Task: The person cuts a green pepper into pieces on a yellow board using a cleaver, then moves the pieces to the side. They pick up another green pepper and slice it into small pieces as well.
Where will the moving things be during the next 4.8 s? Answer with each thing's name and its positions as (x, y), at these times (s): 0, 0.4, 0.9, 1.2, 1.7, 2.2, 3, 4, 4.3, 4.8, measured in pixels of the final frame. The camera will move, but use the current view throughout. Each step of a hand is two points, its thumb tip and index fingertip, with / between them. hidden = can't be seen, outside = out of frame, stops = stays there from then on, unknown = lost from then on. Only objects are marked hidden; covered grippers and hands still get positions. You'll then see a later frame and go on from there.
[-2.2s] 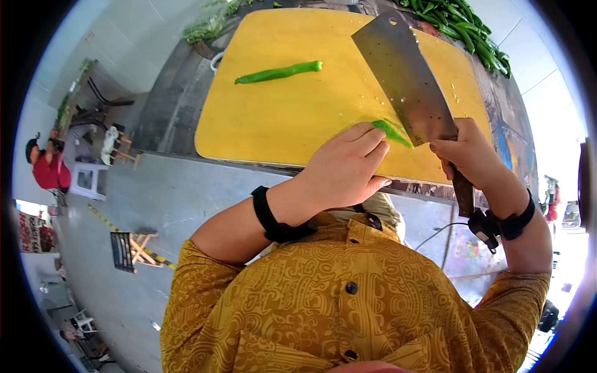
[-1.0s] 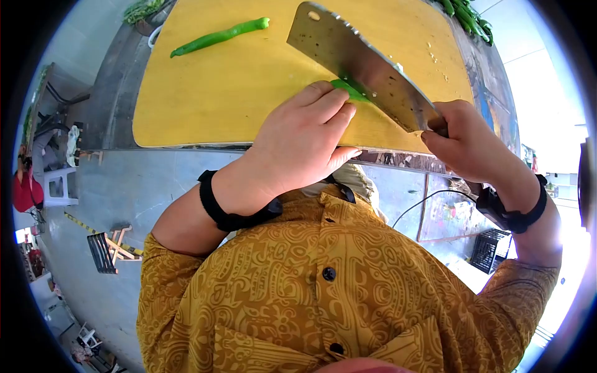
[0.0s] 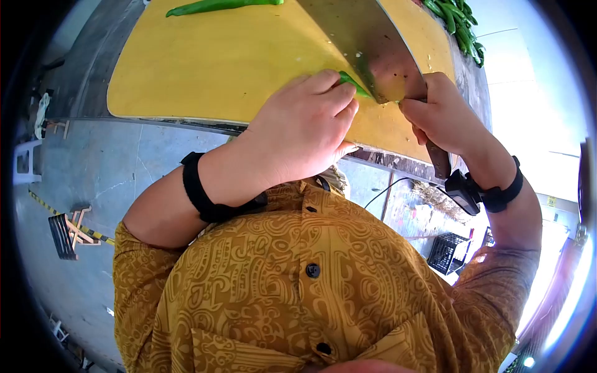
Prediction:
steel cleaver: (371, 47) (366, 52) (369, 51) (367, 55) (368, 53) (378, 56) (352, 49) (354, 56) (350, 47) (350, 53)
green pepper piece: (351, 83) (351, 85) (348, 81) (346, 79) (349, 80) (350, 87) (337, 78) (343, 81) stops
right hand: (407, 107)/(415, 122) (416, 118)/(424, 129) (418, 111)/(425, 116) (413, 117)/(423, 123) (398, 103)/(408, 113) (411, 112)/(418, 127) (395, 104)/(408, 116) (412, 115)/(421, 122) (392, 101)/(401, 109) (407, 114)/(417, 120)

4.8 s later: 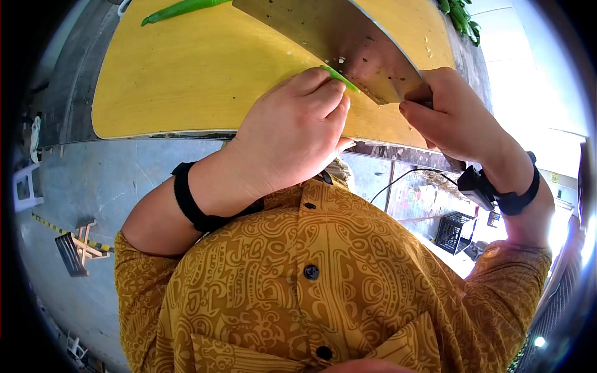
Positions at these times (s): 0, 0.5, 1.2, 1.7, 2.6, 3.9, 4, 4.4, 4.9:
steel cleaver: (345, 43) (336, 44) (363, 37) (352, 42) (334, 41) (444, 41) (448, 35) (413, 45) (456, 41)
green pepper piece: (340, 78) (343, 84) (327, 71) (437, 43) stops
left hand: (334, 143)/(345, 103) (333, 147)/(343, 103) (338, 143)/(347, 104) (331, 152)/(335, 123) (276, 144)/(273, 123) (231, 90)/(242, 63) (228, 82)/(236, 55) (226, 82)/(232, 52) (229, 87)/(232, 59)
right hand: (411, 107)/(422, 113) (412, 104)/(420, 111) (406, 96)/(405, 110) (411, 111)/(423, 124) (403, 103)/(412, 112) (465, 92)/(471, 99) (466, 81)/(472, 89) (441, 108)/(448, 118) (467, 75)/(470, 81)

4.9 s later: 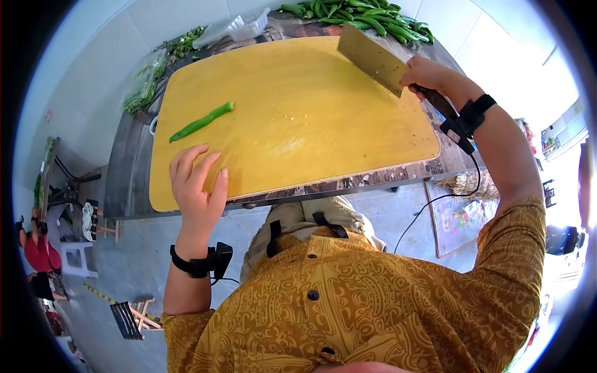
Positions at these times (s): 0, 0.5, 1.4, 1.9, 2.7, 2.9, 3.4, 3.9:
steel cleaver: (375, 61) (365, 86) (351, 118) (352, 107) (299, 121) (287, 126) (285, 123) (282, 124)
long green pepper: (201, 122) (201, 122) (223, 122) (269, 155) (252, 164) stops
left hand: (221, 173)/(216, 158) (215, 166)/(211, 148) (222, 127)/(222, 118) (270, 163)/(273, 143) (309, 189)/(297, 149) (308, 192)/(296, 153) stops
right hand: (401, 81)/(408, 83) (410, 120)/(410, 111) (401, 146)/(398, 125) (403, 131)/(405, 127) (361, 138)/(374, 141) (353, 144)/(365, 146) (350, 141)/(360, 143) (342, 134)/(354, 134)

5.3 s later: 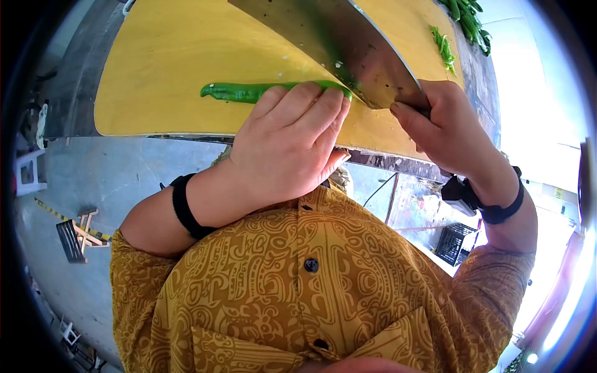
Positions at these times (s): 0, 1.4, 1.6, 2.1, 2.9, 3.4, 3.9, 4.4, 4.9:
steel cleaver: (343, 47) (347, 43) (345, 48) (326, 52) (337, 51) (311, 45) (371, 30) (454, 63) (469, 83)
long green pepper: (267, 91) (265, 92) (266, 91) (264, 93) (264, 92) (265, 92) (270, 92) (292, 90) (292, 90)
left hand: (330, 156)/(346, 103) (331, 157)/(345, 104) (331, 157)/(345, 105) (331, 158)/(342, 106) (329, 155)/(342, 107) (333, 157)/(340, 104) (331, 156)/(340, 110) (324, 157)/(335, 122) (312, 150)/(321, 114)
right hand: (395, 108)/(408, 117) (390, 98)/(399, 108) (401, 109)/(414, 119) (394, 112)/(410, 119) (401, 113)/(413, 122) (393, 108)/(411, 119) (399, 90)/(397, 103) (436, 128)/(429, 134) (434, 142)/(430, 138)

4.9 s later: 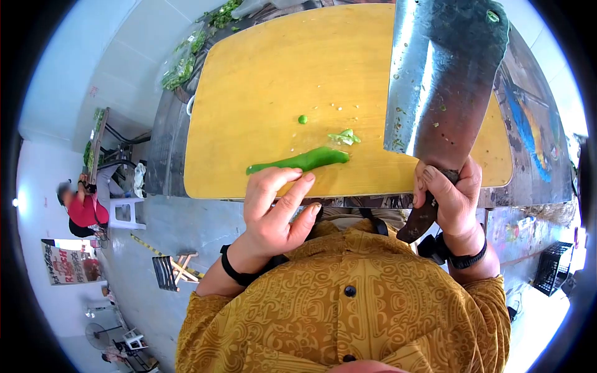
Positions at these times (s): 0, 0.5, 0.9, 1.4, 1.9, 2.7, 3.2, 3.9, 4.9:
steel cleaver: (443, 84) (439, 90) (437, 84) (439, 84) (415, 103) (320, 129) (322, 135) (317, 129) (309, 130)
long green pepper: (298, 160) (305, 157) (307, 155) (304, 155) (301, 162) (287, 163) stops
left hand: (313, 203)/(308, 176) (321, 192)/(316, 163) (328, 185)/(324, 158) (325, 180)/(324, 157) (326, 190)/(318, 163) (332, 205)/(315, 167) (329, 208)/(312, 170) (330, 213)/(314, 167) (323, 212)/(307, 175)
right hand: (426, 169)/(424, 166) (417, 182)/(417, 180) (417, 178)/(415, 178) (417, 177)/(414, 181) (413, 173)/(412, 169) (392, 193)/(407, 190) (390, 191)/(407, 186) (386, 181)/(397, 180) (364, 185)/(377, 183)

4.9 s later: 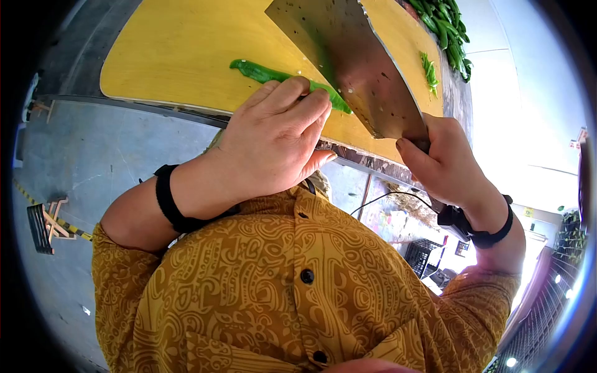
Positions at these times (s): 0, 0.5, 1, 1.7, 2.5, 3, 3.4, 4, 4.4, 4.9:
steel cleaver: (354, 67) (329, 65) (370, 57) (339, 54) (348, 64) (356, 54) (355, 60) (339, 64) (334, 56) (335, 56)
long green pepper: (285, 80) (279, 79) (286, 78) (290, 78) (282, 71) (275, 70) (273, 69) (275, 69) (284, 71) (299, 72)
left hand: (315, 155)/(323, 108) (316, 154)/(325, 106) (323, 155)/(326, 113) (324, 153)/(331, 104) (314, 151)/(320, 103) (311, 145)/(322, 101) (307, 144)/(318, 101) (312, 143)/(320, 100) (321, 132)/(325, 95) (315, 129)/(312, 92)
right hand: (401, 142)/(404, 144) (389, 137)/(398, 139) (397, 117)/(396, 120) (379, 107)/(384, 108) (396, 131)/(404, 137) (382, 111)/(380, 113) (390, 122)/(395, 126) (384, 125)/(390, 129) (383, 115)/(391, 122) (376, 114)/(380, 116)

